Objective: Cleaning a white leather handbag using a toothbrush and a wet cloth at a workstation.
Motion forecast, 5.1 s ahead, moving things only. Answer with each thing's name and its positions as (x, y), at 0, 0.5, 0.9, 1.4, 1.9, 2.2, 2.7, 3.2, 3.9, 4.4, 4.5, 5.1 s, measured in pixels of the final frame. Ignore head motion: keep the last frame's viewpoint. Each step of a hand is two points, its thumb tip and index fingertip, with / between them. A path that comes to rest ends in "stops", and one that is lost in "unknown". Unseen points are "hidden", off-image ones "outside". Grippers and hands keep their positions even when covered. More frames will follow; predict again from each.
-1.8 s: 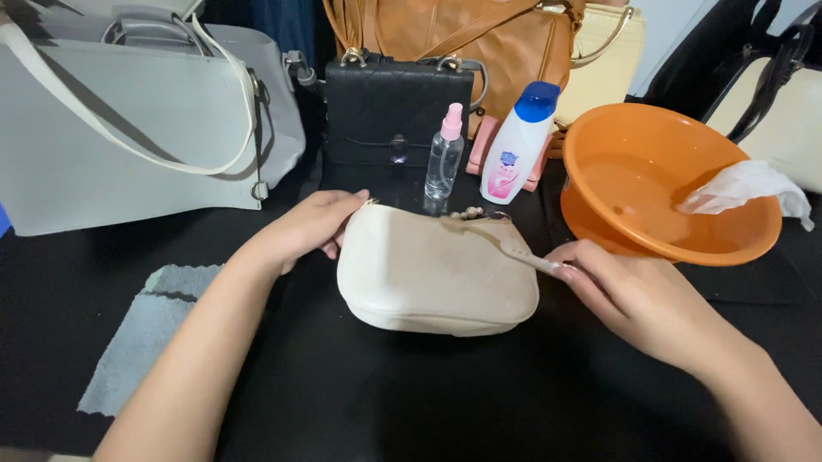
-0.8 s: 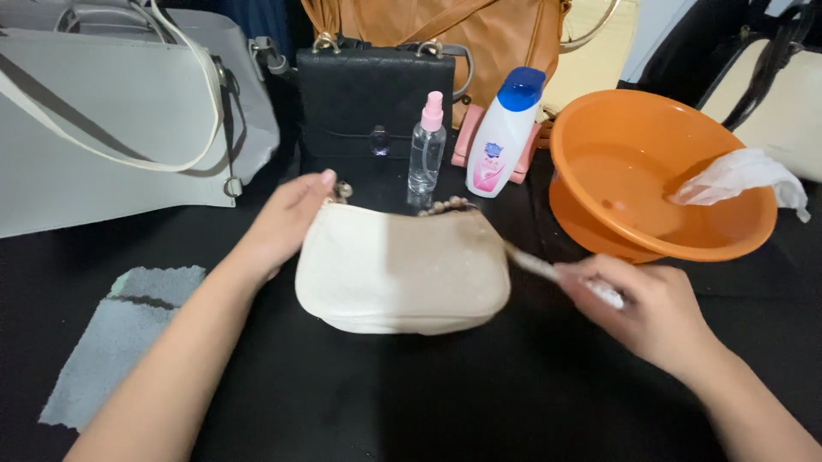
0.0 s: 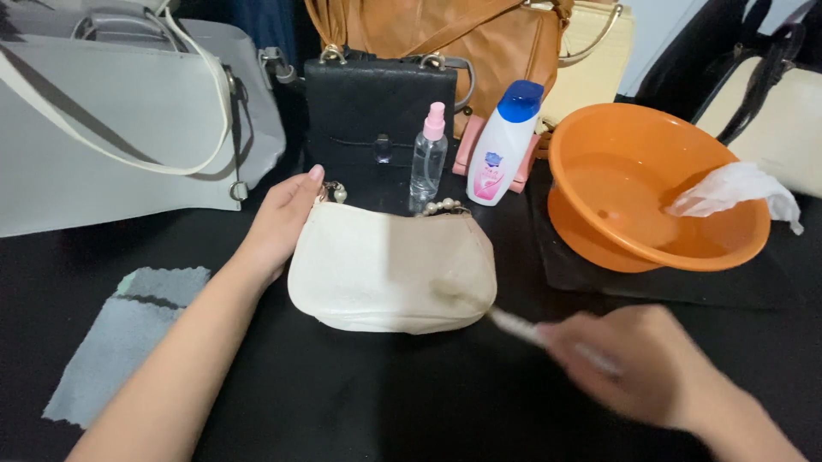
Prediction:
small white leather handbag: (392, 269) (396, 267) (393, 264) (384, 252) stops
white toothbrush: (524, 330) (502, 361) (475, 384) (481, 347) (449, 353) (448, 356) (438, 343) (471, 326) (623, 314) (643, 321) (621, 319) (460, 321)
left hand: (321, 167)/(312, 209) (313, 161)/(313, 206) (288, 162)/(295, 212) (273, 162)/(287, 209) (273, 161)/(288, 205) (273, 160)/(286, 207) (275, 160)/(284, 209) stops
right hand: (558, 352)/(538, 332) (539, 373)/(532, 393) (492, 427)/(493, 398) (488, 397)/(489, 369) (469, 406)/(467, 379) (469, 402)/(468, 378) (453, 394)/(454, 362) (481, 365)/(482, 333) (636, 353)/(641, 320) (671, 363)/(664, 337) (647, 361)/(641, 333) (464, 371)/(465, 333)

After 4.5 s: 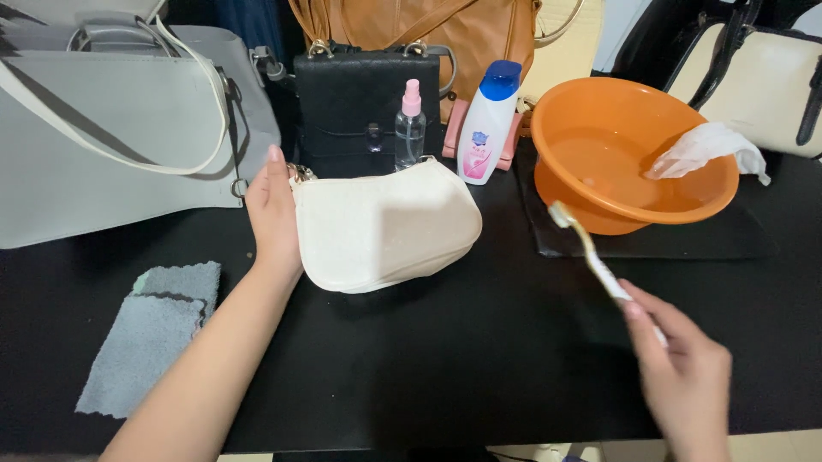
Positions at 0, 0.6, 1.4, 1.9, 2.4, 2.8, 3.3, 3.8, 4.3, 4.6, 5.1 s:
white toothbrush: (606, 276) (456, 290) (411, 361) (408, 250) (389, 220) (400, 265) (499, 236) (654, 169) (656, 185) (660, 177) (668, 190)
left hand: (273, 151)/(286, 199) (277, 152)/(289, 197) (285, 153)/(300, 201) (290, 152)/(306, 196) (288, 152)/(315, 196) (288, 152)/(313, 195) (291, 151)/(313, 196) (295, 154)/(318, 192) (288, 155)/(315, 197) (286, 156)/(317, 187) (286, 155)/(313, 197)
right hand: (631, 311)/(625, 287) (465, 335)/(464, 301) (440, 380)/(427, 353) (451, 262)/(424, 238) (426, 226)/(409, 214) (441, 255)/(423, 243) (553, 226)/(524, 230) (667, 153)/(675, 182) (659, 177)/(694, 202) (661, 168)/(698, 204) (688, 182)/(697, 205)

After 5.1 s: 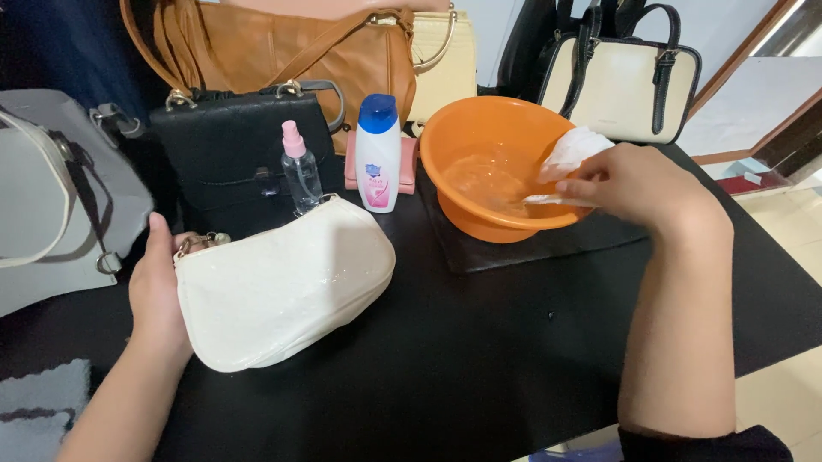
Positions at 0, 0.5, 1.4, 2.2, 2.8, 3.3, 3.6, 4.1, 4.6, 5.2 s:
white toothbrush: (541, 199) (511, 192) stops
white wet cloth: (575, 149) (572, 147) (506, 191) (510, 143) (524, 123) (516, 135) (515, 105) hidden hidden hidden
left hand: (155, 217)/(196, 258) (154, 217)/(199, 253) (158, 217)/(200, 249) (154, 218)/(199, 240) (148, 217)/(191, 247) (149, 217)/(198, 241) (148, 217)/(196, 243) (149, 215)/(197, 242) (155, 214)/(202, 241) (157, 213)/(206, 246)
right hand: (561, 187)/(574, 205) (583, 144)/(591, 144) (519, 194)/(517, 201) (521, 120)/(497, 144) (494, 84)/(537, 126) (499, 77)/(527, 124) (483, 106)/(490, 110) (531, 52)/(561, 107) (551, 40)/(569, 98) (544, 41)/(565, 97)

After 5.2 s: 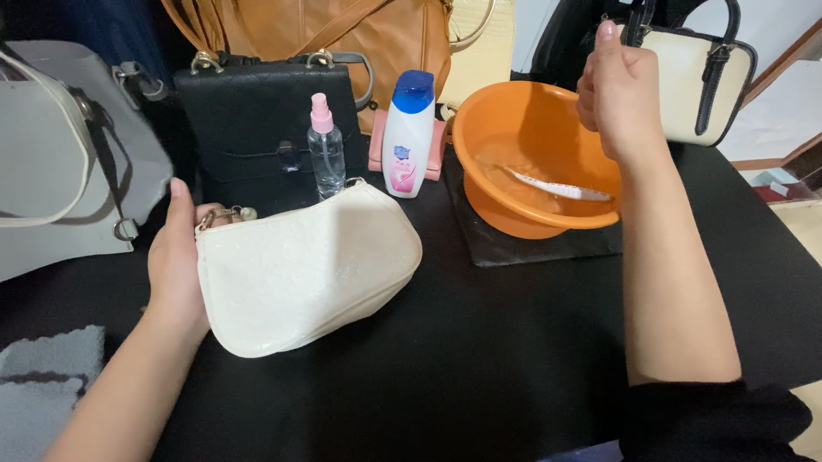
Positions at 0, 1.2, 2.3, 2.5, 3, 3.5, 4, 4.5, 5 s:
small white leather handbag: (307, 269) (307, 270) (307, 269) (308, 270) (299, 298) stops
white wet cloth: hidden hidden (609, 107) (616, 51) (367, 206) (348, 240) (351, 243) (359, 261) (369, 282)
left hand: (177, 182)/(225, 220) (178, 183)/(225, 218) (177, 181)/(221, 223) (178, 180)/(222, 218) (185, 178)/(203, 248) (179, 180)/(212, 250) stops
right hand: (605, 23)/(619, 87) (602, 28)/(622, 87) (607, 114)/(587, 98) (606, 58)/(633, 29) (375, 209)/(356, 197) (367, 242)/(344, 242) (369, 245)/(342, 252) (372, 259)/(346, 264) (382, 287)/(358, 294)

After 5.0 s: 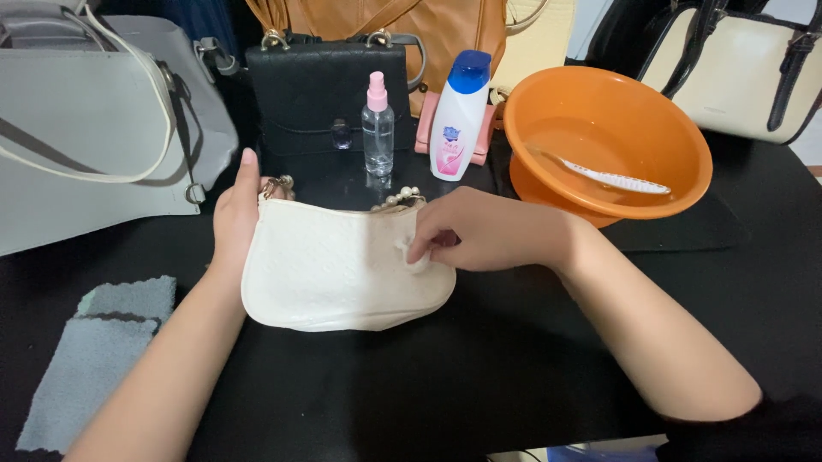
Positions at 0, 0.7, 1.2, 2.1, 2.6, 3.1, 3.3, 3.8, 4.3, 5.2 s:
small white leather handbag: (347, 267) (345, 254) (344, 255) (366, 255) (360, 259) (366, 242) (352, 263) (359, 258) (401, 227) (363, 232)
white wet cloth: (414, 254) (416, 247) (397, 268) (415, 188) (392, 209) (353, 277) (349, 235) (377, 200) (319, 215) (345, 317)
left hand: (242, 152)/(271, 214) (220, 157)/(259, 206) (217, 160)/(261, 210) (250, 167)/(274, 220) (250, 168)/(280, 220) (253, 168)/(281, 219) (253, 169)/(278, 221) (252, 169)/(281, 221) (254, 173)/(288, 218) (261, 168)/(284, 214)
right hand: (426, 259)/(402, 265) (424, 251)/(414, 251) (400, 264)/(391, 266) (423, 189)/(420, 181) (412, 230)/(385, 217) (372, 282)/(340, 256) (376, 230)/(345, 208) (383, 219)/(380, 209) (324, 241)/(320, 227) (354, 292)/(338, 320)

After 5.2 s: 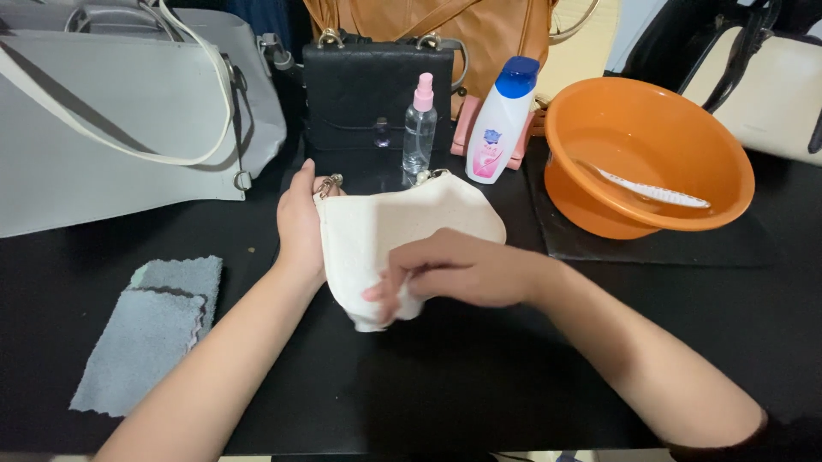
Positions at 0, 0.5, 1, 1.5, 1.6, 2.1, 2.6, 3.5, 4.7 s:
small white leather handbag: (398, 228) (397, 245) (393, 242) stops
white wet cloth: (392, 305) (468, 192) (677, 70) (642, 173) (637, 159) (628, 161) (637, 151) (644, 134) (667, 103)
left hand: (306, 160)/(326, 206) (298, 157)/(313, 204) (299, 157)/(314, 201) (300, 159)/(313, 204) (300, 158)/(312, 203) (301, 158)/(311, 207) stops
right hand: (402, 282)/(384, 309) (473, 162)/(447, 168) (699, 48)/(688, 37) (656, 177)/(645, 192) (650, 169)/(651, 174) (638, 160)/(627, 131) (661, 135)/(648, 147) (662, 112)/(667, 145) (639, 106)/(663, 117)

